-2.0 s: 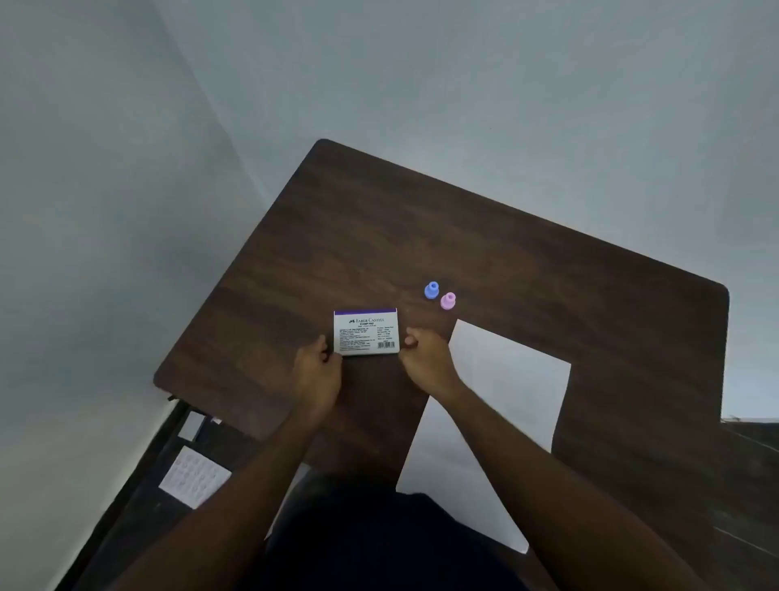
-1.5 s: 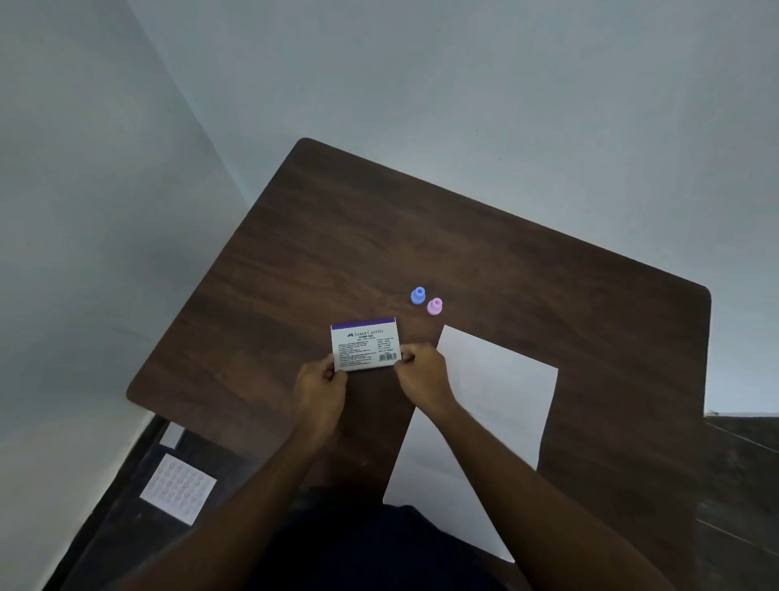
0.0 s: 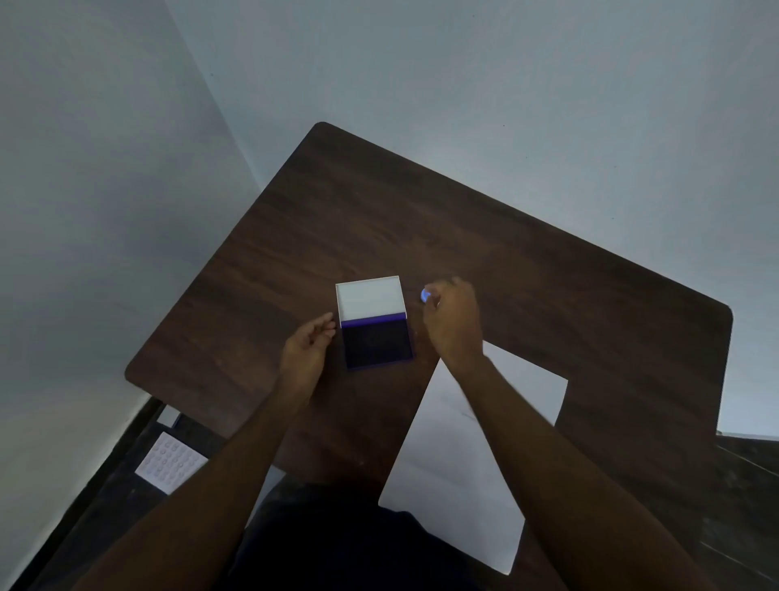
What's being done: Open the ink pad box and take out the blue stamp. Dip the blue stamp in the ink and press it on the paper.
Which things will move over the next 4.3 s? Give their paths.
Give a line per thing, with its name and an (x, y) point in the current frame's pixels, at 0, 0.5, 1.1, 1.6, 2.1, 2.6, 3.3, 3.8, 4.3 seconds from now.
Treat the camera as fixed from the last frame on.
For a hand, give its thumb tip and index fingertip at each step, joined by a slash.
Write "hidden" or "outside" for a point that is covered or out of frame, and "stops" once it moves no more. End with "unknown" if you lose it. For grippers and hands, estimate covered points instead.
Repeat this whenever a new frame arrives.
blue stamp: (426, 295) (424, 291) (394, 340) (396, 339) (392, 341) (395, 346) (400, 332) (420, 324) (421, 326)
blue stamp cap: hidden hidden (384, 339) (385, 337) (374, 338) (327, 353) hidden hidden hidden
left hand: (331, 331)/(330, 315) (336, 338)/(332, 309) (378, 340)/(378, 325) (385, 345)/(382, 328) (377, 348)/(373, 328) (333, 365)/(324, 344) (354, 353)/(347, 331) (424, 344)/(405, 305) (425, 344)/(403, 307)
right hand: (434, 299)/(426, 302) (430, 293)/(427, 291) (396, 339)/(395, 330) (396, 342)/(394, 330) (394, 341)/(393, 330) (400, 347)/(394, 338) (405, 337)/(390, 325) (425, 331)/(406, 310) (426, 333)/(403, 314)

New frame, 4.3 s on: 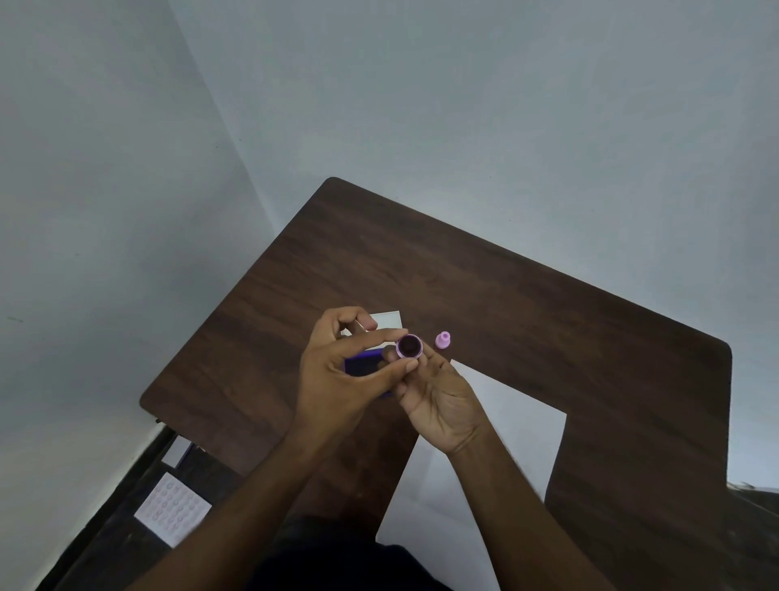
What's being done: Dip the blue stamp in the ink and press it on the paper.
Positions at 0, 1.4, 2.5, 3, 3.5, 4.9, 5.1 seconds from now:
blue stamp: (409, 347) (358, 365) hidden hidden hidden (466, 386) (469, 381)
left hand: (410, 362)/(392, 330) (365, 392)/(345, 348) (350, 378)/(345, 350) (349, 374)/(345, 349) (351, 375)/(350, 350) (464, 403)/(452, 365) (472, 396)/(473, 365)
right hand: (412, 353)/(393, 337) (355, 367)/(361, 359) (348, 381)/(350, 357) (347, 376)/(349, 357) (351, 363)/(353, 354) (471, 382)/(442, 366) (478, 387)/(456, 373)

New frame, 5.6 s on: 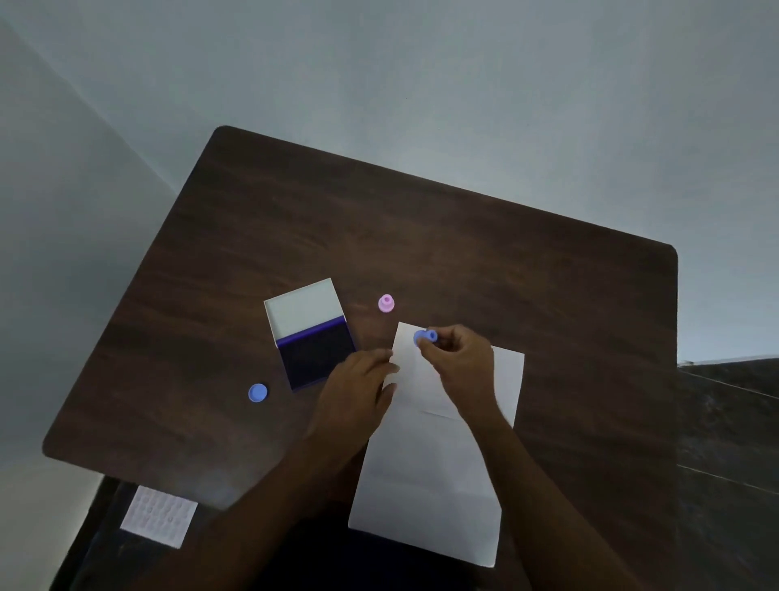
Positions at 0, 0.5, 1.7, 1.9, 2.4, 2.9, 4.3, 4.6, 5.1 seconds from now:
blue stamp: (426, 336) (410, 333) (406, 331) (406, 331) hidden hidden (435, 366) (435, 372) (432, 378)
left hand: (396, 382)/(389, 356) (405, 371)/(395, 338) (399, 382)/(396, 356) (401, 377)/(399, 350) (393, 394)/(392, 371) (394, 385)/(391, 365) (397, 372)/(397, 345) (403, 368)/(398, 345) (399, 370)/(383, 342)
right hand: (420, 338)/(430, 341) (405, 338)/(418, 336) (400, 337)/(414, 333) (400, 332)/(413, 334) (389, 334)/(403, 317) (389, 332)/(401, 315) (430, 362)/(437, 366) (431, 372)/(442, 370) (424, 376)/(435, 377)

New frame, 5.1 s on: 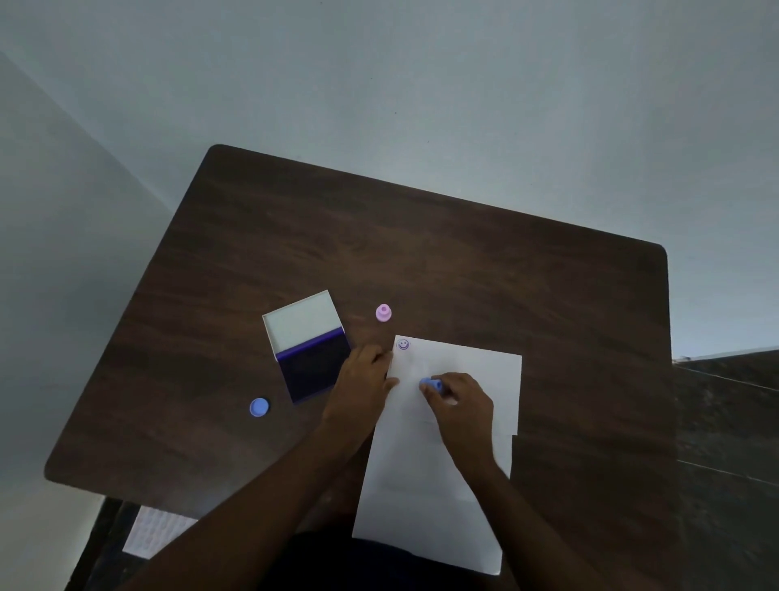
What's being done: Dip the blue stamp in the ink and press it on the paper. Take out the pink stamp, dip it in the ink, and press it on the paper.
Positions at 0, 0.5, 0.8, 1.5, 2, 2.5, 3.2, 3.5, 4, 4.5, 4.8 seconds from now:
blue stamp: (432, 385) (413, 378) (359, 392) (316, 395) (297, 406) (293, 403) (307, 402) (333, 375) (359, 316) stops
blue stamp cap: (259, 407) (259, 407) (260, 404) (262, 397) (277, 413) (277, 409) (301, 403) (325, 377) hidden hidden hidden
left hand: (398, 378)/(382, 351) (377, 387)/(363, 353) (282, 409)/(272, 392) (264, 404)/(251, 389) (282, 434)/(270, 409) (280, 430)/(259, 395) (304, 422)/(295, 394) (328, 393)/(312, 368) (351, 352)/(341, 327) (343, 358)/(337, 331) (350, 358)/(345, 333)
right hand: (424, 383)/(435, 384) (407, 379)/(419, 378) (352, 397)/(358, 387) (314, 402)/(316, 390) (296, 411)/(294, 396) (286, 412)/(290, 392) (313, 402)/(306, 397) (334, 377)/(335, 366) (358, 310)/(362, 310) (375, 316)/(375, 293) (381, 306)/(385, 307)

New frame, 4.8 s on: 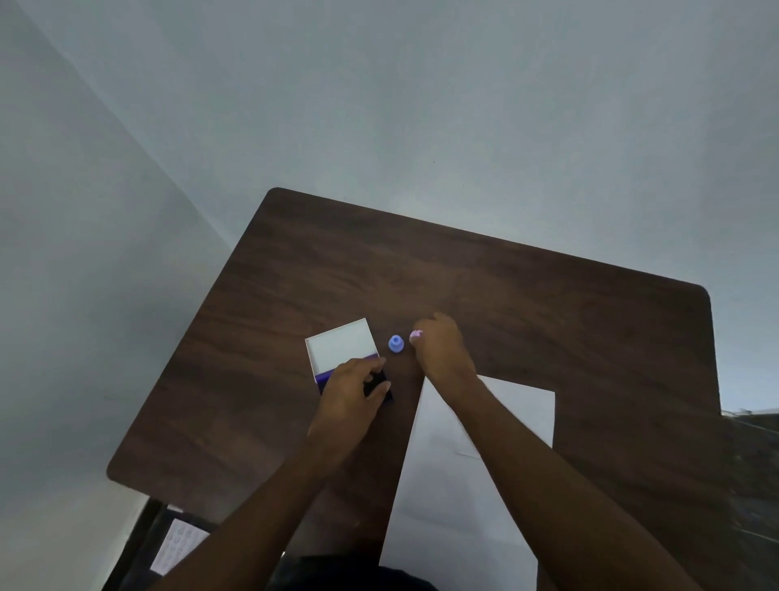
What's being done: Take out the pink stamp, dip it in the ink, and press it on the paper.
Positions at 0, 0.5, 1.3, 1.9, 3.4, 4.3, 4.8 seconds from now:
pink stamp: (416, 335) (402, 384) (362, 418) (331, 440) (293, 402) (319, 390) (323, 386)
pink stamp cap: hidden (395, 383) (331, 411) (286, 445) hidden hidden hidden
left hand: (386, 383)/(382, 359) (400, 388)/(395, 370) (333, 424)/(325, 397) (287, 448)/(278, 434) (297, 415)/(295, 373) (315, 400)/(301, 355) (337, 404)/(320, 368)
right hand: (416, 336)/(420, 337) (398, 385)/(393, 383) (371, 418)/(360, 407) (342, 439)/(327, 432) (310, 411)/(303, 388) (320, 386)/(296, 374) (333, 385)/(326, 380)

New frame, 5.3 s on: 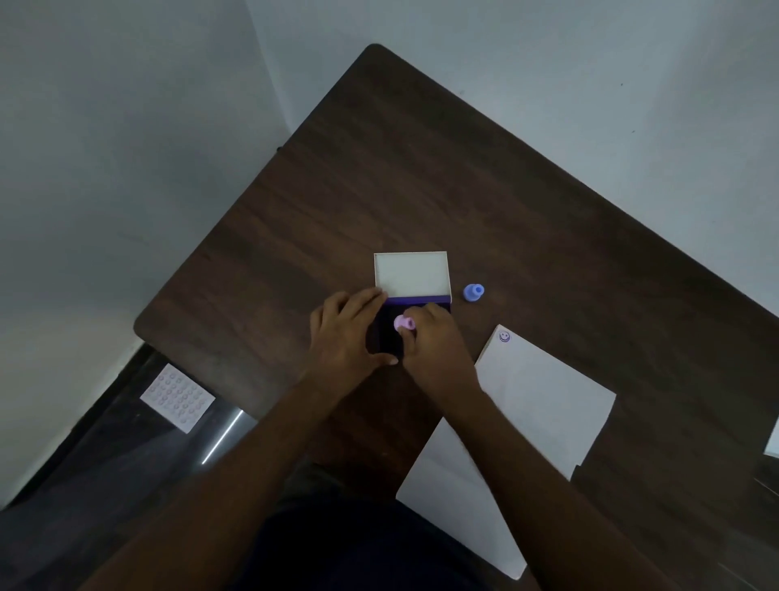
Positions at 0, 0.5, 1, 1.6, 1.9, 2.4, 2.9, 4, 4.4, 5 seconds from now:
pink stamp: (405, 323) hidden hidden hidden hidden (496, 347) (526, 350) (518, 348) (518, 347) hidden
left hand: (398, 355)/(378, 293) (395, 350)/(382, 292) (396, 347)/(383, 293) (393, 347)/(383, 294) (394, 348)/(385, 295) (430, 347)/(426, 305) (511, 345)/(517, 327) (506, 338)/(511, 335) (503, 337)/(509, 336) (501, 334)/(503, 331)
right hand: (396, 345)/(399, 315) (386, 340)/(391, 310) (387, 342)/(392, 308) (386, 338)/(392, 308) (389, 337)/(395, 305) (500, 342)/(494, 340) (520, 350)/(525, 351) (513, 346)/(520, 352) (509, 341)/(514, 346) (505, 350)/(506, 330)

